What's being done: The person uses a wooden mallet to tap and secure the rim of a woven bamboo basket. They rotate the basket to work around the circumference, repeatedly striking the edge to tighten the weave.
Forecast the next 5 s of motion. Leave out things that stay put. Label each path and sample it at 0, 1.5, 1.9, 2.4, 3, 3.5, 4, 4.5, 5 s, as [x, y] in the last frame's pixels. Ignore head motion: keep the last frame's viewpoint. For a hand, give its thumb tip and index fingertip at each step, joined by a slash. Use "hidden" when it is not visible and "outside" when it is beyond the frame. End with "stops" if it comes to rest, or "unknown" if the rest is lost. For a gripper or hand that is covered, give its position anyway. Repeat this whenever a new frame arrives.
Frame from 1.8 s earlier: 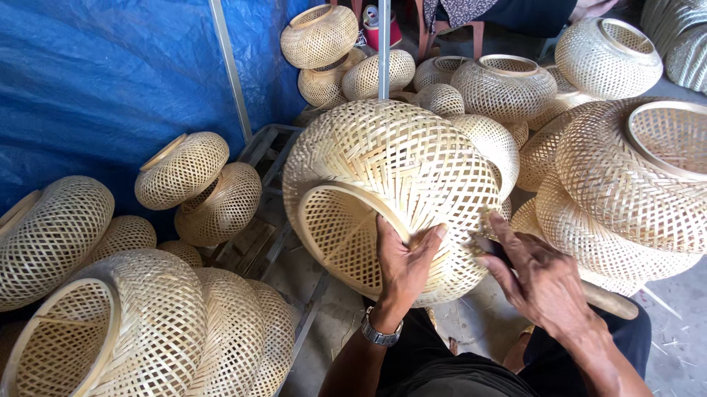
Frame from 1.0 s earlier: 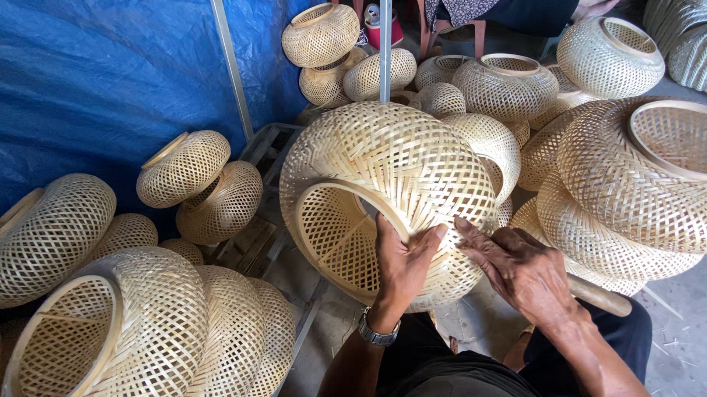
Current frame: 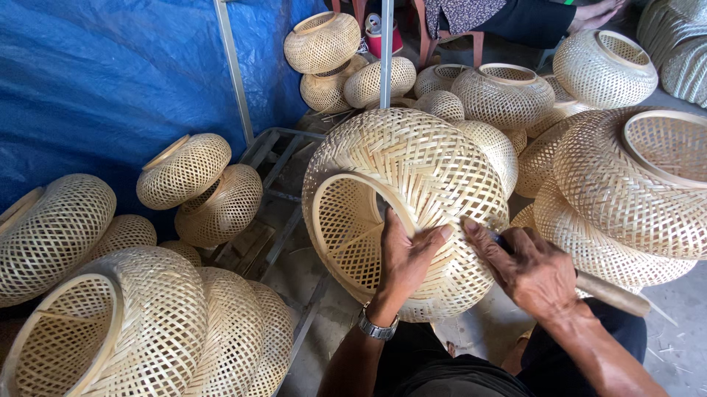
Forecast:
round woven bamboo basket: [405, 214] [383, 200] [384, 201] [382, 204] [385, 214] [398, 214] stops
wooden-handled knife: [569, 277] [558, 273] [536, 288] [484, 252] [544, 218] [543, 234] [541, 252] [539, 274] [547, 261]
left hand: [444, 229]/[423, 196] [436, 220]/[411, 197] [432, 218]/[407, 196] [432, 219]/[405, 199] [418, 221]/[405, 207] [405, 225]/[386, 199] [402, 226]/[387, 204] [420, 237]/[400, 207] [420, 237]/[397, 205]
right hand: [480, 255]/[468, 225] [467, 244]/[475, 192] [454, 255]/[447, 224] [451, 248]/[458, 203] [522, 205]/[534, 184] [515, 217]/[516, 196] [496, 220]/[494, 193] [451, 254]/[450, 207] [467, 249]/[445, 222]

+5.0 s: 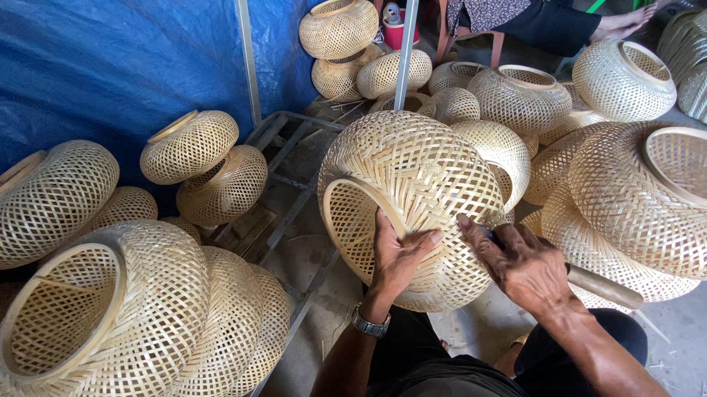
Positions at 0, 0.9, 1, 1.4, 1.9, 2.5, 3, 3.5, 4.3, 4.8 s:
round woven bamboo basket: [410, 211] [419, 211] [419, 211] [421, 212] [419, 211] [429, 215] [426, 205] [423, 208] stops
wooden-handled knife: [566, 270] [577, 251] [566, 243] [547, 220] [545, 219] [564, 270] [563, 237] [548, 244] [568, 248] [549, 230]
left hand: [435, 235]/[414, 200] [444, 238]/[420, 204] [445, 238]/[423, 205] [447, 244]/[421, 202] [441, 241]/[419, 203] [400, 213]/[404, 192] [439, 205]/[433, 182] [436, 208]/[429, 188] [437, 210]/[435, 189] [439, 210]/[436, 189]
right hand: [482, 250]/[464, 221] [499, 242]/[494, 217] [492, 246]/[479, 225] [487, 245]/[454, 219] [486, 240]/[447, 215] [503, 231]/[519, 180] [514, 231]/[516, 216] [498, 255]/[476, 236] [501, 238]/[481, 225] [502, 243]/[469, 222]

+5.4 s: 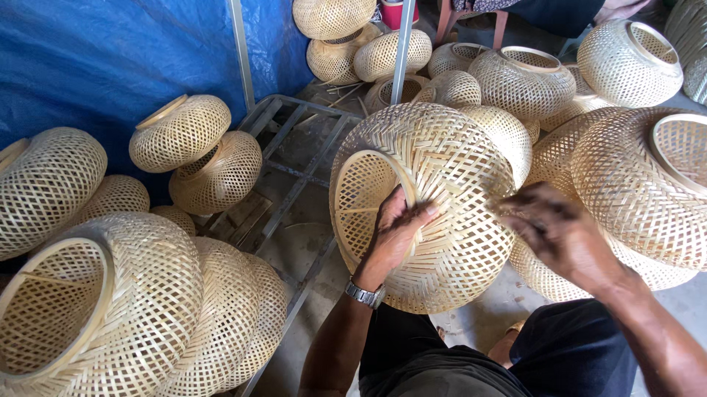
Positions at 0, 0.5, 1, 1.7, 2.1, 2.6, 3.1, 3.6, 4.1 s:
round woven bamboo basket: [422, 207] [415, 193] [412, 199] [433, 183] [448, 191] [453, 184] [437, 198] [424, 204] [427, 207]
wooden-handled knife: [552, 234] [540, 277] [536, 278] [541, 327] [542, 268] [541, 261] [540, 255] [528, 257] [541, 236]
left hand: [434, 210]/[430, 186] [433, 205]/[420, 176] [436, 209]/[416, 174] [418, 192]/[407, 160] [447, 200]/[428, 164] [453, 199]/[435, 159] [432, 210]/[416, 172] [431, 228]/[416, 192] [425, 232]/[411, 195]
right hand: [508, 229]/[496, 220] [496, 247]/[510, 206] [494, 243]/[507, 207] [537, 291]/[523, 283] [499, 260]/[509, 236] [518, 248]/[525, 233] [507, 244]/[517, 221] [493, 247]/[492, 222] [494, 247]/[488, 216]

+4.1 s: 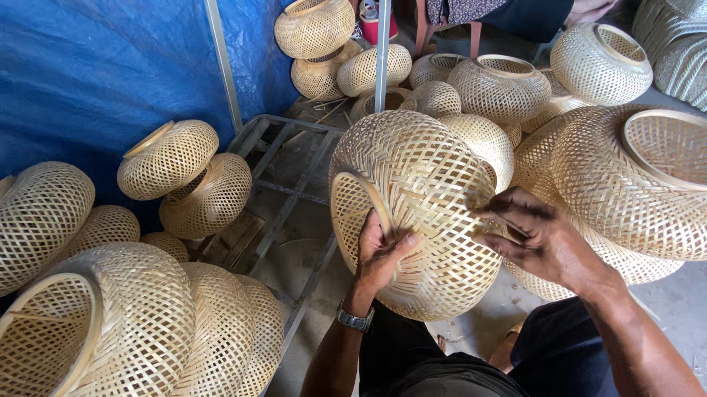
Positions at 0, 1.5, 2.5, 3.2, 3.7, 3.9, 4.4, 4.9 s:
round woven bamboo basket: [415, 214] [404, 214] [408, 215] [413, 228] [412, 203] [419, 205] [420, 210] [426, 199]
wooden-handled knife: [525, 236] [521, 263] [534, 251] [520, 242] [536, 243] [520, 257] [518, 247] [549, 254]
left hand: [415, 238]/[399, 203] [383, 226]/[379, 201] [401, 198]/[399, 186] [412, 201]/[412, 186] [397, 185]/[397, 175] [403, 185]/[401, 175] [414, 180]/[412, 175] [401, 178]/[398, 164]
right hand: [481, 250]/[473, 219] [477, 244]/[496, 225] [488, 241]/[472, 227] [479, 265]/[457, 237] [497, 244]/[490, 231] [478, 265]/[470, 243] [473, 266]/[460, 243] [512, 230]/[511, 214]

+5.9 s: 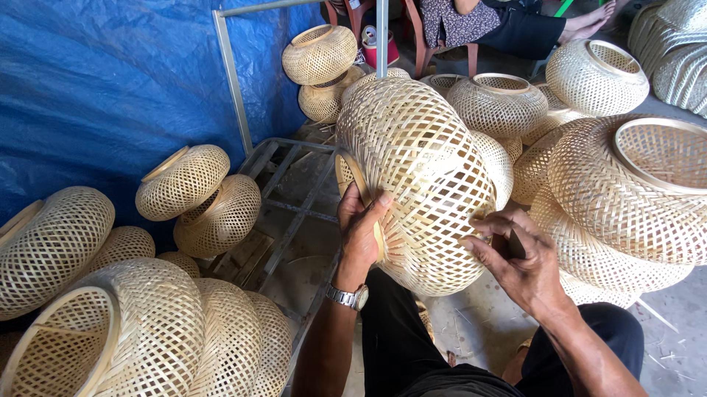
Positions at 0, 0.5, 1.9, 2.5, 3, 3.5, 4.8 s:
round woven bamboo basket: [415, 186] [407, 188] [388, 198] [382, 203] [364, 193] [371, 198] [383, 226]
wooden-handled knife: [517, 249] [527, 256] [489, 254] [482, 243] hidden hidden [493, 234]
left hand: [386, 197]/[379, 172] [385, 201]/[377, 179] [408, 221]/[393, 203] [387, 217]/[384, 205] [402, 222]/[398, 220] [406, 224]/[399, 217] [390, 225]/[392, 222]
right hand: [465, 246]/[470, 230] [492, 238]/[492, 226] [455, 242]/[459, 225] [451, 238]/[444, 227] [440, 237]/[440, 220] [439, 232]/[437, 218] [459, 225]/[455, 219]

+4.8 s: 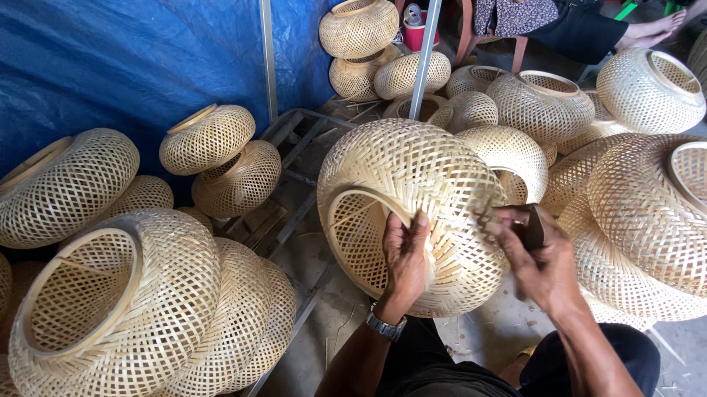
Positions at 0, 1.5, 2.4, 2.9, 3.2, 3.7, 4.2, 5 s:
round woven bamboo basket: [413, 217] [416, 228] [415, 204] [425, 212] [428, 208] [433, 206] [426, 209] [426, 208]
wooden-handled knife: [530, 245] [553, 309] [571, 301] [587, 259] [553, 278] [526, 284] [535, 280] [548, 276]
left hand: [421, 218]/[423, 215] [452, 235]/[435, 218] [458, 231]/[441, 198] [440, 221]/[430, 205] [441, 224]/[432, 201] [449, 227]/[437, 200] [443, 226]/[433, 201] [419, 215]/[411, 190]
right hand: [495, 229]/[490, 223] [501, 260]/[496, 233] [483, 280]/[471, 243] [563, 240]/[573, 222] [519, 262]/[517, 250] [494, 272]/[497, 254] [490, 268]/[495, 251] [515, 265]/[512, 257]

